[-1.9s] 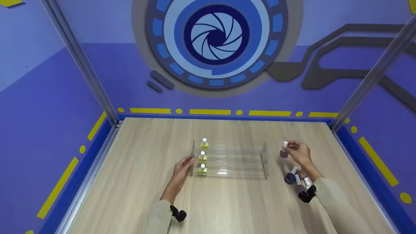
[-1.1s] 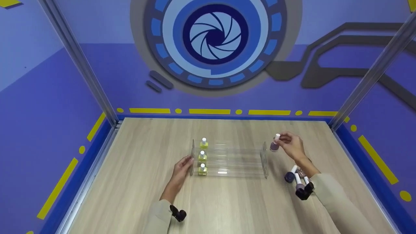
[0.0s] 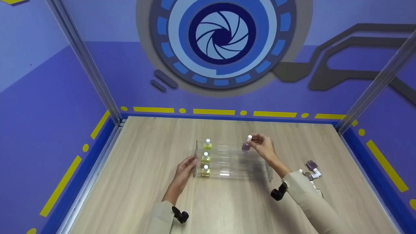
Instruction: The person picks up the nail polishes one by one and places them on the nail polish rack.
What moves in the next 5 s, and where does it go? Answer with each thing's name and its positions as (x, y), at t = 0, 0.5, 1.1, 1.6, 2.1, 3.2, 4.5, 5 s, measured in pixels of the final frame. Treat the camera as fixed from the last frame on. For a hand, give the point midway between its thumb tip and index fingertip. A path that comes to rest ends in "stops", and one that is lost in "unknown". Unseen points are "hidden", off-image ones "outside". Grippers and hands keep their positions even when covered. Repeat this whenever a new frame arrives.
light purple nail polish bottle: (247, 144) (238, 144) stops
dark navy nail polish bottle: (295, 180) (295, 180) (295, 180) (295, 180) (295, 180) (293, 179) (292, 174) (291, 171)
right hand: (250, 142) (242, 143) (243, 144) (273, 144) (301, 163) (292, 173) (293, 166) (294, 164)

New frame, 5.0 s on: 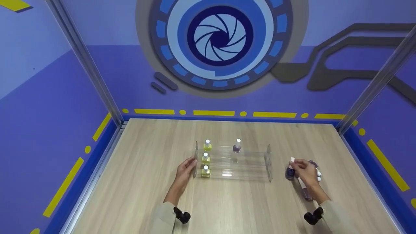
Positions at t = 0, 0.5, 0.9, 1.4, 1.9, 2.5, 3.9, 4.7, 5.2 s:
dark navy nail polish bottle: (291, 171) (292, 162) (285, 157) (265, 153) (249, 154) (239, 156) (236, 159) stops
right hand: (293, 164) (295, 156) (288, 152) (269, 150) (253, 152) (242, 154) (284, 162) (305, 184) (298, 186)

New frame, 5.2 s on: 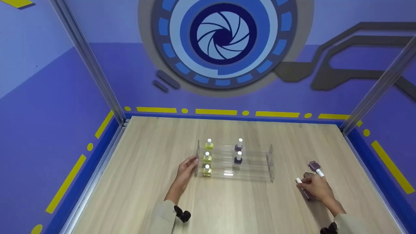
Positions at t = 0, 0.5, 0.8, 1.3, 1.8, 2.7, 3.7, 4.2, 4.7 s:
dusty mauve nail polish bottle: (306, 192) (298, 187) (296, 184) (293, 183) (289, 172) (268, 163) (247, 166) (240, 169) (238, 171)
right hand: (300, 187) (298, 180) (297, 177) (295, 176) (292, 168) (272, 161) (251, 166) (243, 169) (241, 172)

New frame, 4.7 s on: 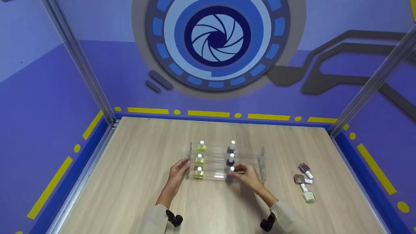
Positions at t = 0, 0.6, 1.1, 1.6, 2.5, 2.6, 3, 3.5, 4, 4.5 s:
plum square nail polish bottle: (304, 169) (304, 169) (304, 169) (304, 169) (303, 167) (303, 167) (303, 168) (294, 160) (287, 158) (275, 157)
right hand: (233, 174) (235, 172) (279, 163) (308, 171) (313, 167) unknown

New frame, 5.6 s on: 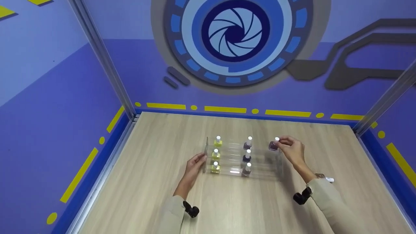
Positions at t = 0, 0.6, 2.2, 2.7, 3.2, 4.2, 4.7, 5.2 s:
bronze glitter nail polish bottle: (320, 177) (320, 177) (320, 177) (319, 178) (321, 173) (304, 159) (290, 158) (278, 158)
right hand: (278, 144) (275, 146) (332, 182) (326, 178) (327, 168) (309, 155) (294, 154) (282, 155)

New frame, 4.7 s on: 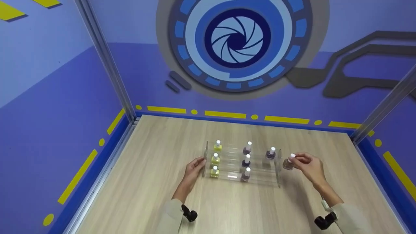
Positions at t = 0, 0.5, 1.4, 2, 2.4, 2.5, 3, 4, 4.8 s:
bronze glitter nail polish bottle: (289, 163) (277, 163) (272, 164) stops
right hand: (293, 159) (281, 161) (276, 163) (273, 166) (282, 163) (287, 163) (315, 172) (324, 196) (328, 192)

